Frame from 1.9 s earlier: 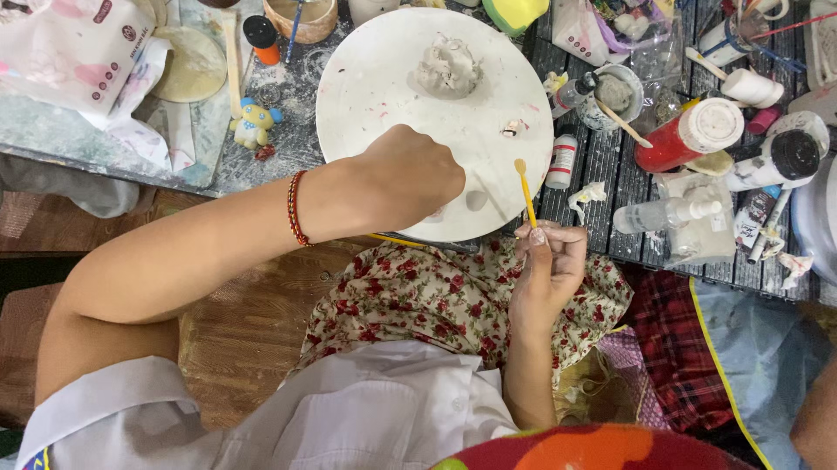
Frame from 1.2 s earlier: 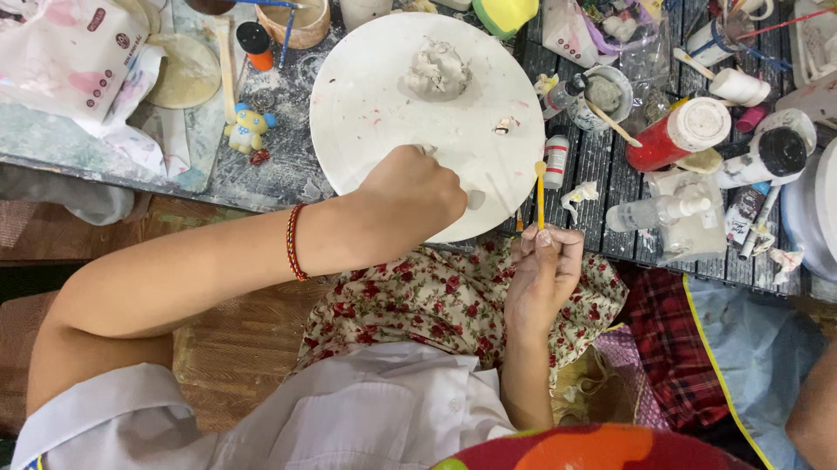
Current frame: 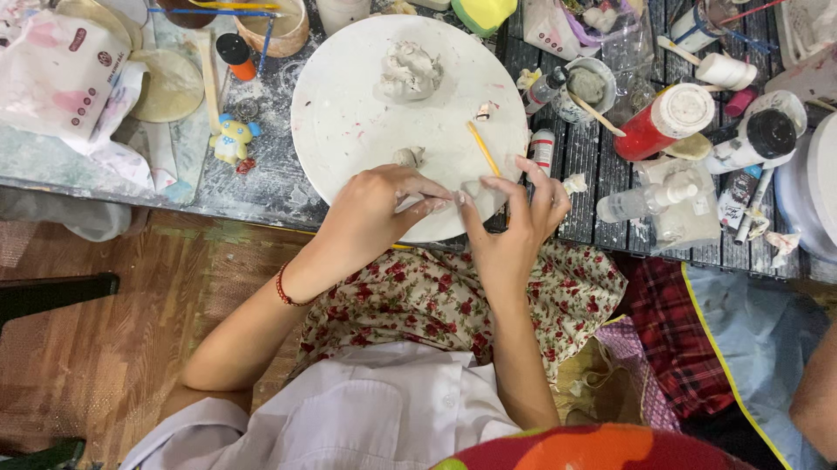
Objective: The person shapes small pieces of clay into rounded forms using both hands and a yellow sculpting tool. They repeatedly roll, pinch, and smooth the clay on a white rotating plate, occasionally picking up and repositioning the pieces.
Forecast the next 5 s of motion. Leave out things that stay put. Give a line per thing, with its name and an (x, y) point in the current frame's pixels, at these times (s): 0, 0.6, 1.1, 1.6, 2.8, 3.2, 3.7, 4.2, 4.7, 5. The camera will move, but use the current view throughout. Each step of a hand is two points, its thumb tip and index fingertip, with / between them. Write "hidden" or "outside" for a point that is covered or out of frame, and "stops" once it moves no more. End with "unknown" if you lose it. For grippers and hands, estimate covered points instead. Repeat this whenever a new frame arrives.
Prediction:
yellow sculpting tool: (484, 149) (484, 149) (484, 149) (484, 149) (484, 149) (484, 149) (484, 149) (484, 149) (425, 253) (454, 280)
rounded gray clay ball: (471, 189) (486, 235) (487, 247) (489, 247) (462, 270) (436, 303) (432, 284) (382, 295) stops
gray clay roll: (408, 202) (443, 222) (453, 239) (457, 244) (432, 287) (396, 325) (373, 310) (355, 299) (342, 286) (336, 291)
left hand: (437, 209)/(446, 196) (479, 241)/(498, 232) (482, 260)/(504, 247) (488, 261)/(512, 244) (461, 305)/(481, 271) (430, 336)/(434, 311) (398, 321)/(405, 303) (386, 308)/(391, 294) (373, 293)/(376, 278) (371, 300)/(375, 276)
right hand: (465, 202)/(487, 187) (489, 249)/(508, 232) (485, 260)/(507, 251) (488, 262)/(516, 251) (460, 283)/(484, 274) (430, 309)/(455, 300) (424, 291)/(447, 270) (445, 264)/(460, 240) (447, 247)/(458, 242) (468, 272)/(475, 262)

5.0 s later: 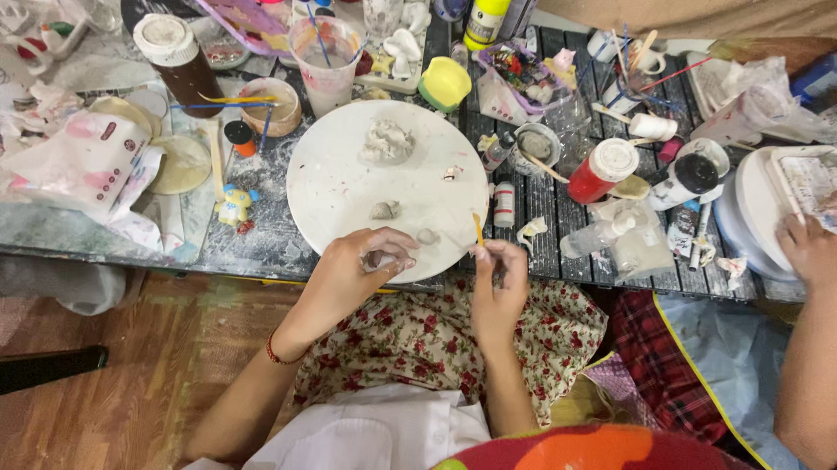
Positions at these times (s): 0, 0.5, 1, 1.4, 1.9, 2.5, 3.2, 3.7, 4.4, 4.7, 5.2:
yellow sculpting tool: (479, 232) (472, 268) (464, 281) (467, 291) (459, 310) (447, 325) (430, 325) (423, 324) (426, 325) (428, 323) (433, 339)
gray clay roll: (379, 260) (378, 271) (377, 278) (375, 277) (370, 277) (373, 280) (373, 287) (373, 288) (374, 287) (375, 287) (372, 294)
left hand: (408, 266)/(412, 246) (403, 277)/(413, 263) (398, 287)/(414, 273) (393, 283)/(406, 268) (391, 289)/(400, 273) (390, 290)/(402, 273) (396, 292)/(399, 283) stops
right hand: (483, 252)/(488, 243) (462, 279)/(477, 267) (450, 286)/(454, 278) (453, 294)/(460, 290) (455, 305)/(464, 302) (446, 317)/(460, 316) (431, 316)/(441, 315) (424, 314)/(435, 315) (424, 312)/(436, 314) (426, 310)/(438, 314) (432, 323)/(445, 328)

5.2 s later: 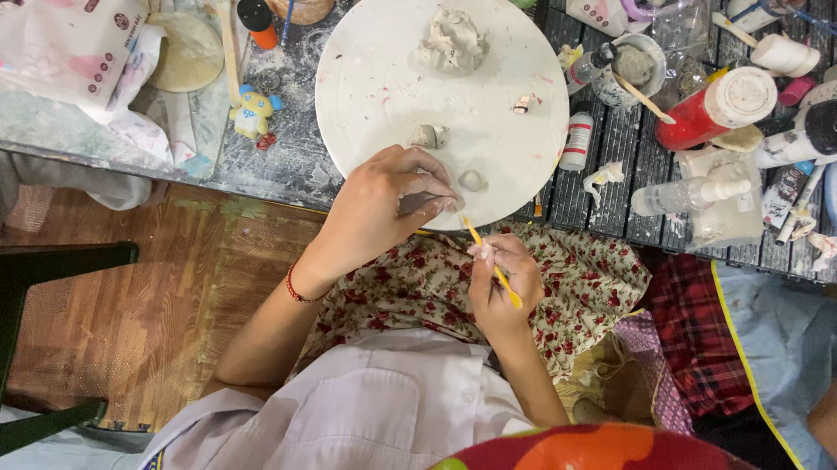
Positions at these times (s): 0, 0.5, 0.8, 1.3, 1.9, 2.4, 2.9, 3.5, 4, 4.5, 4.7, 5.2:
yellow sculpting tool: (493, 264) (484, 256) (481, 250) (477, 247) (475, 266) (498, 270) (493, 283) (542, 256) (529, 231) (554, 270) stops
gray clay roll: (417, 202) (416, 204) (418, 201) (419, 197) (415, 209) (414, 212) (416, 227) (403, 236) (394, 254) (462, 324) (477, 324) (507, 353)
tiny gray clay piece: hidden hidden hidden hidden (454, 218) (454, 218) (454, 218) (454, 218) (454, 218) (492, 274) (512, 277) (533, 290)
left hand: (442, 208)/(453, 199) (432, 215)/(453, 200) (440, 211)/(454, 196) (441, 207)/(454, 193) (438, 219)/(449, 204) (435, 217)/(453, 200) (440, 243)/(459, 222) (443, 249)/(449, 237) (442, 268)/(455, 259) (511, 354)/(513, 344) (523, 350)/(536, 342) (550, 375)/(566, 363)
right hand: (482, 245)/(497, 252) (476, 239)/(490, 247) (475, 233)/(488, 243) (468, 234)/(482, 241) (468, 249)/(482, 256) (489, 259)/(511, 260) (478, 267)/(501, 268) (524, 236)/(543, 232) (522, 240)/(528, 216) (515, 355)/(538, 350) (537, 343)/(562, 340) (553, 342)/(586, 345)

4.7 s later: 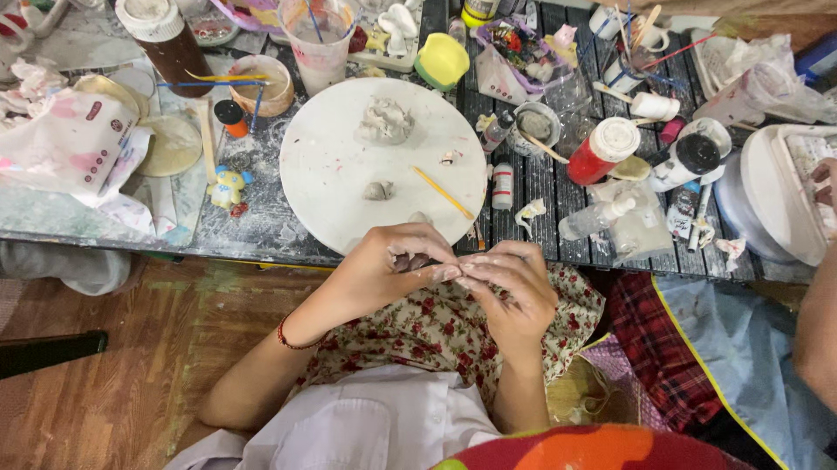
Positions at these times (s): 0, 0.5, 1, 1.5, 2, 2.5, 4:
gray clay roll: (409, 262) (428, 271) (428, 276) (428, 272) hidden hidden (509, 286)
tiny gray clay piece: (459, 268) (475, 271) (474, 276) (478, 272) (480, 273) (483, 273) (393, 264)
left hand: (446, 278)/(454, 269) (461, 283)/(469, 270) (462, 286)/(472, 271) (464, 281)/(474, 271) (465, 276)/(476, 268) (467, 281)/(478, 284) (476, 280)/(505, 272)
right hand: (459, 276)/(471, 263) (473, 277)/(490, 268) (477, 278)/(489, 272) (485, 279)/(489, 271) (490, 280)/(495, 276) (485, 289)/(497, 283) (508, 289)/(528, 296)

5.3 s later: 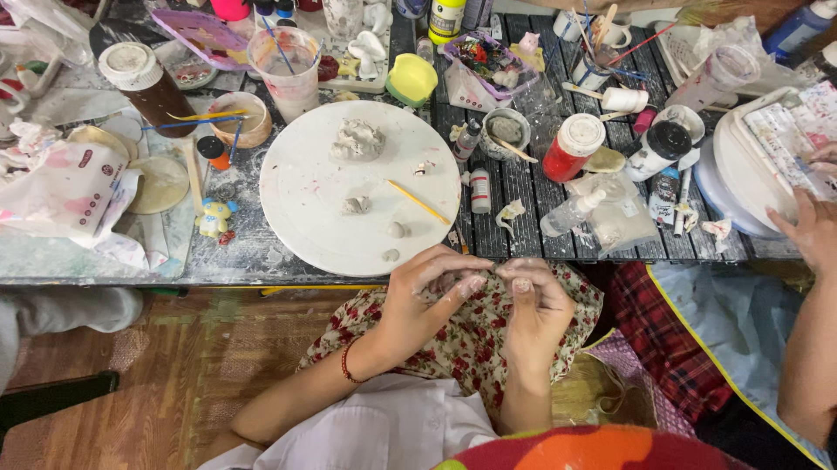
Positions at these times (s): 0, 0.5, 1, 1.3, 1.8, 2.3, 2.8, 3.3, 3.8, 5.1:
left hand: (476, 285)/(482, 264) (486, 293)/(492, 283) (479, 291)/(485, 278) (477, 293)/(488, 274) (475, 290)/(487, 271) (490, 294)/(497, 275) (483, 287)/(487, 276) (479, 291)/(481, 281) (478, 297)/(486, 286) (391, 244)/(397, 211)
right hand: (515, 275)/(507, 275) (506, 279)/(495, 269) (504, 281)/(503, 265) (501, 284)/(505, 279) (520, 288)/(517, 283) (518, 281)/(515, 279) (503, 284)/(508, 274) (489, 291)/(496, 279) (497, 294)/(502, 284) (493, 286)/(497, 281)

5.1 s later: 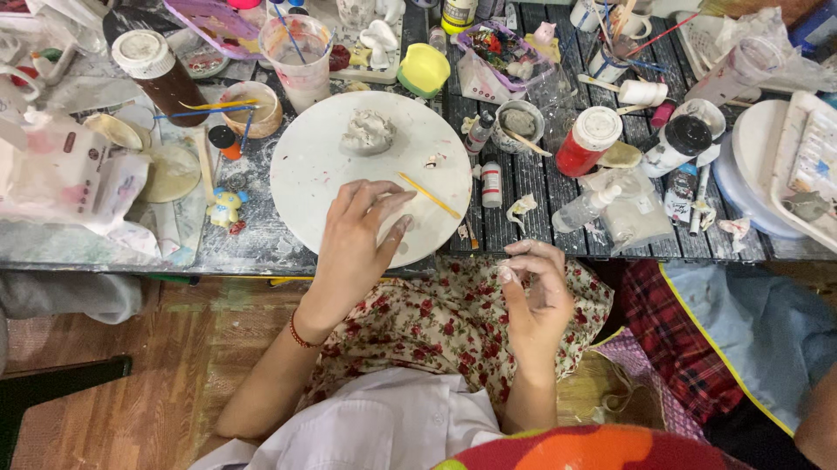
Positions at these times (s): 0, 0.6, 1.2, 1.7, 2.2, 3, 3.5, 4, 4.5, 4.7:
rounded gray clay ball: hidden (404, 223) (460, 279) (467, 280) (475, 263) (492, 276) stops
left hand: (403, 227)/(410, 194) (403, 237)/(409, 215) (455, 295)/(478, 259) (459, 290)/(473, 268) (466, 274)/(477, 247) (482, 291)/(491, 259) (485, 291)/(494, 266) stops
right hand: (504, 272)/(508, 266) (499, 270)/(502, 264) (493, 287)/(498, 280) (485, 297)/(494, 293) (498, 289)/(505, 285) (513, 289)/(518, 284) (506, 286)/(516, 279) (502, 288)/(513, 275) (503, 293)/(513, 287) (497, 287)/(506, 281)

